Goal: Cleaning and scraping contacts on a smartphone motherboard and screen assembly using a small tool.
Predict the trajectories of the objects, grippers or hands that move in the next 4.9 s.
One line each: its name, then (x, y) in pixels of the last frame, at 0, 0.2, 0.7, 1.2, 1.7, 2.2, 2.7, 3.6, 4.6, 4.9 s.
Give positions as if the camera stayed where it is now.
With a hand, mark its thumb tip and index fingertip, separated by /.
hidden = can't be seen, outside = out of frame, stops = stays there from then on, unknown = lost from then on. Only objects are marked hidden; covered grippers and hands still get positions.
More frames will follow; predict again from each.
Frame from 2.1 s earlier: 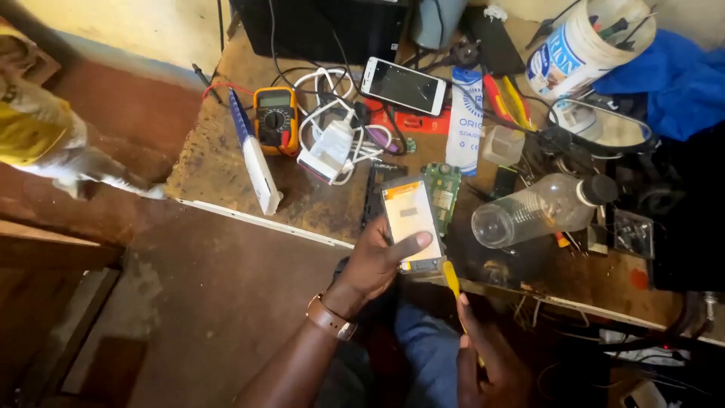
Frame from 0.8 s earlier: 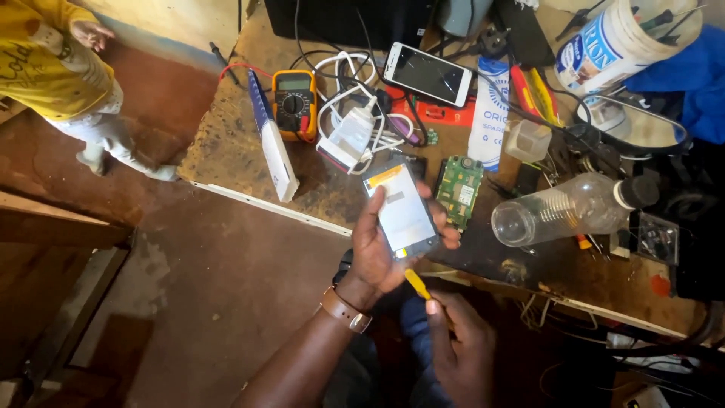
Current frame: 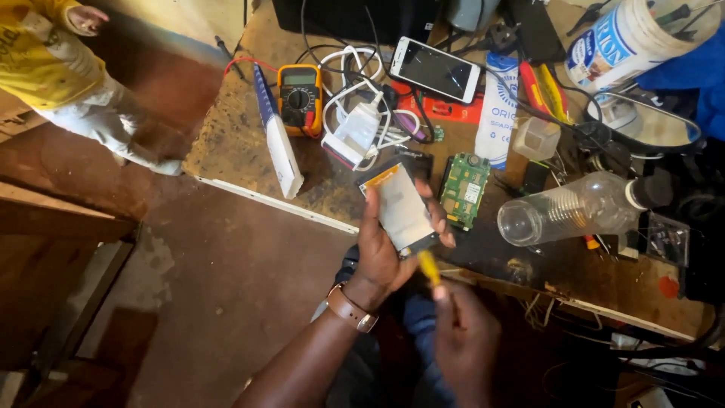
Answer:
yellow toothbrush: (437, 289) (443, 289) (432, 292) (429, 292) (430, 293) (434, 292) (443, 296) (461, 281) (447, 287) (456, 287)
right hand: (443, 293)/(432, 285) (449, 291)/(438, 286) (437, 296)/(424, 294) (434, 299)/(423, 295) (436, 301)/(427, 297) (441, 300)/(432, 295) (450, 305)/(444, 295) (463, 289)/(460, 279) (453, 296)/(448, 287) (461, 294)/(455, 284)

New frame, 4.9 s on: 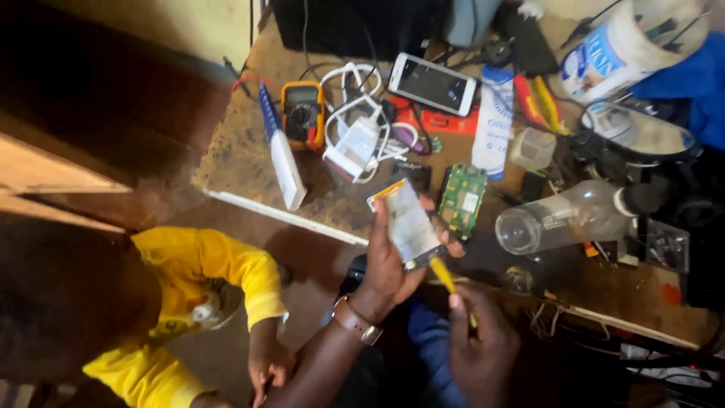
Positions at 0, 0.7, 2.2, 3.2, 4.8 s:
right hand: (459, 300)/(454, 291) (445, 312)/(437, 300) (458, 297)/(453, 291) (446, 307)/(446, 295) unknown

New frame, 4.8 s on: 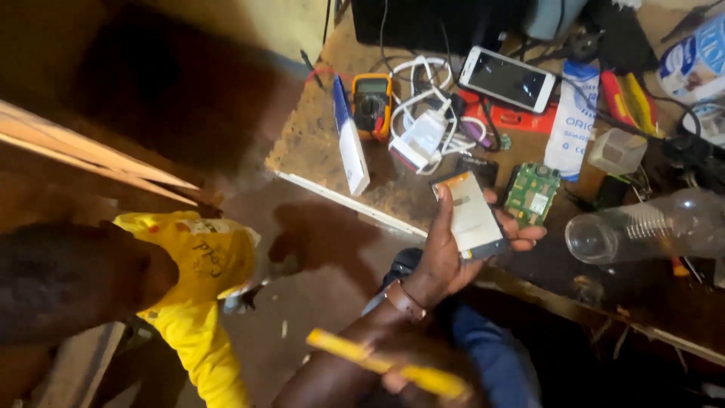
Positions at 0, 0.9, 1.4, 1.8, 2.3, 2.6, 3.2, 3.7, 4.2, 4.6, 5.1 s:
smartphone screen assembly: (470, 215) (474, 214) (472, 215) (486, 221) (489, 226) (482, 214) (463, 265) (480, 261) (516, 298) (537, 344) (552, 293)
yellow toothbrush: hidden (504, 291) (487, 292) (561, 282) (534, 299) (596, 293) (698, 285) stops
clear plastic bottle with black cap: (663, 224) (663, 224) (663, 224) (663, 224) (663, 224) (663, 224) (647, 225) outside outside stops
black tweezers: hidden hidden hidden hidden hidden hidden hidden (654, 212) (664, 264) (672, 307) (683, 363)
left hand: (442, 191)/(500, 200) (435, 189)/(499, 204) (434, 190)/(497, 201) (446, 194)/(499, 161) (460, 197)/(500, 174) (445, 183)/(491, 159) (432, 231)/(476, 203) (440, 225)/(503, 216) (482, 262)/(533, 230) (503, 293)/(575, 300) (548, 253)/(595, 262)

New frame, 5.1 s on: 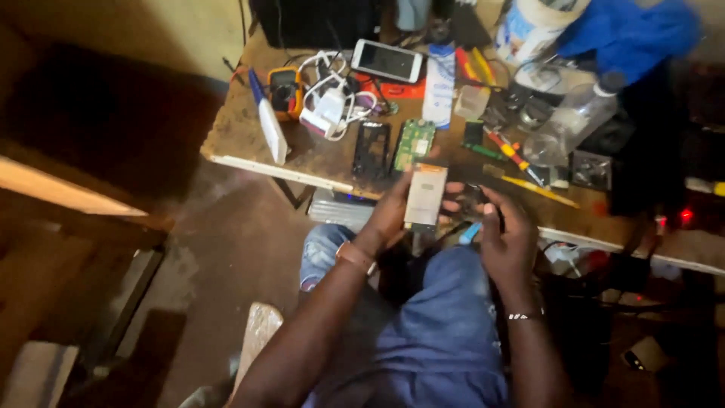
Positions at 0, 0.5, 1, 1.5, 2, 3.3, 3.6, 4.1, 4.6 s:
smartphone screen assembly: (425, 197) (428, 247) (432, 260) (430, 270) (429, 282) (431, 291) (433, 291) (434, 298) (431, 298)
black tweezers: (492, 207) (483, 248) (485, 260) (490, 262) (493, 266) (488, 272) (493, 273) (509, 280) (498, 280)
left hand: (414, 165)/(449, 169) (404, 229)/(435, 207) (406, 235)/(441, 211) (399, 247)/(444, 222) (399, 260)/(454, 244) (403, 271)/(456, 256) (406, 268)/(458, 255) (405, 282)/(462, 268) (400, 281)/(458, 267)
right hand: (492, 204)/(485, 188) (476, 248)/(478, 235) (476, 257)/(481, 246) (489, 262)/(490, 255) (503, 267)/(500, 260) (498, 276)/(495, 269) (504, 275)/(502, 270) (527, 286)/(526, 276) (509, 282)/(511, 274)

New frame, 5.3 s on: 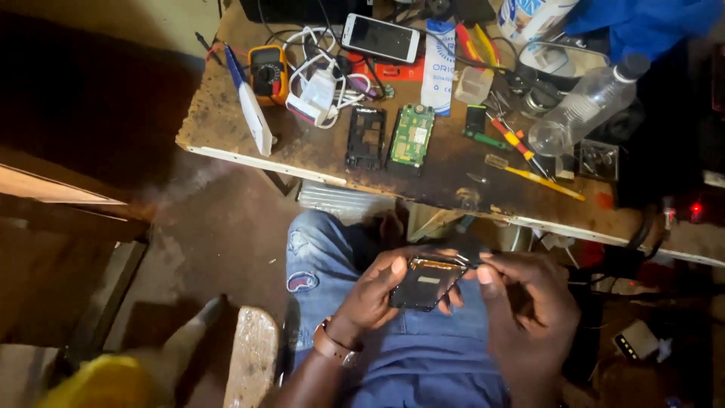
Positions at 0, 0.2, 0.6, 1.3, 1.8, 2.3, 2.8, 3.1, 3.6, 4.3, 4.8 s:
smartphone screen assembly: (427, 282) (422, 259) (420, 224) (394, 209) (399, 213) (413, 242) (425, 256) (414, 247) (402, 246) stops
black tweezers: (483, 266) (484, 245) (480, 214) hidden hidden hidden (514, 170) stops
green-handled screwdriver: (485, 139) (485, 139) (485, 139) (481, 138) (518, 144) (581, 262) (529, 252) (506, 236) (487, 259) (476, 259) (473, 258)
left hand: (402, 262)/(457, 260) (401, 237)/(454, 244) (399, 199)/(443, 206) (369, 181)/(406, 166) (377, 186)/(416, 173) (400, 217)/(442, 210) (411, 232)/(457, 231) (397, 225)/(443, 221) (381, 224)/(429, 223) (383, 225)/(430, 225) (385, 230)/(438, 235)
right hand: (489, 269)/(487, 261) (494, 249)/(491, 245) (483, 219)/(481, 215) (485, 143)/(487, 128) (515, 151)/(526, 142) (590, 264)/(593, 261) (554, 247)/(539, 245) (490, 236)/(490, 222) (465, 254)/(468, 238) (454, 252)/(453, 238) (451, 249)/(448, 242)

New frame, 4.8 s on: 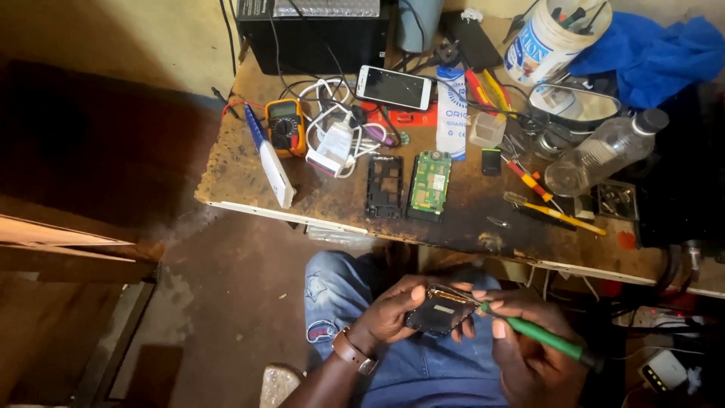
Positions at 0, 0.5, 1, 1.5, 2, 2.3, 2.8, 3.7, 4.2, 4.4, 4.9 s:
smartphone screen assembly: (441, 311) (443, 312) (443, 315) (444, 315) (444, 311) (440, 307) (427, 279) (465, 320) (464, 315) stops
green-handled screwdriver: (522, 326) (525, 327) (509, 328) (507, 328) (512, 327) (507, 325) (581, 243) (551, 230) stops
left hand: (423, 292)/(474, 291) (423, 290)/(474, 291) (423, 292)/(477, 295) (424, 290)/(476, 291) (424, 289)/(477, 287) (422, 286)/(475, 284) (405, 256)/(439, 237) (457, 301)/(498, 292) (454, 295)/(493, 288) stops
right hand: (499, 320)/(495, 311) (499, 322)/(499, 317) (482, 322)/(480, 311) (481, 320)/(477, 308) (486, 319)/(484, 310) (482, 317)/(480, 307) (577, 257)/(581, 245) (565, 259)/(574, 233) stops

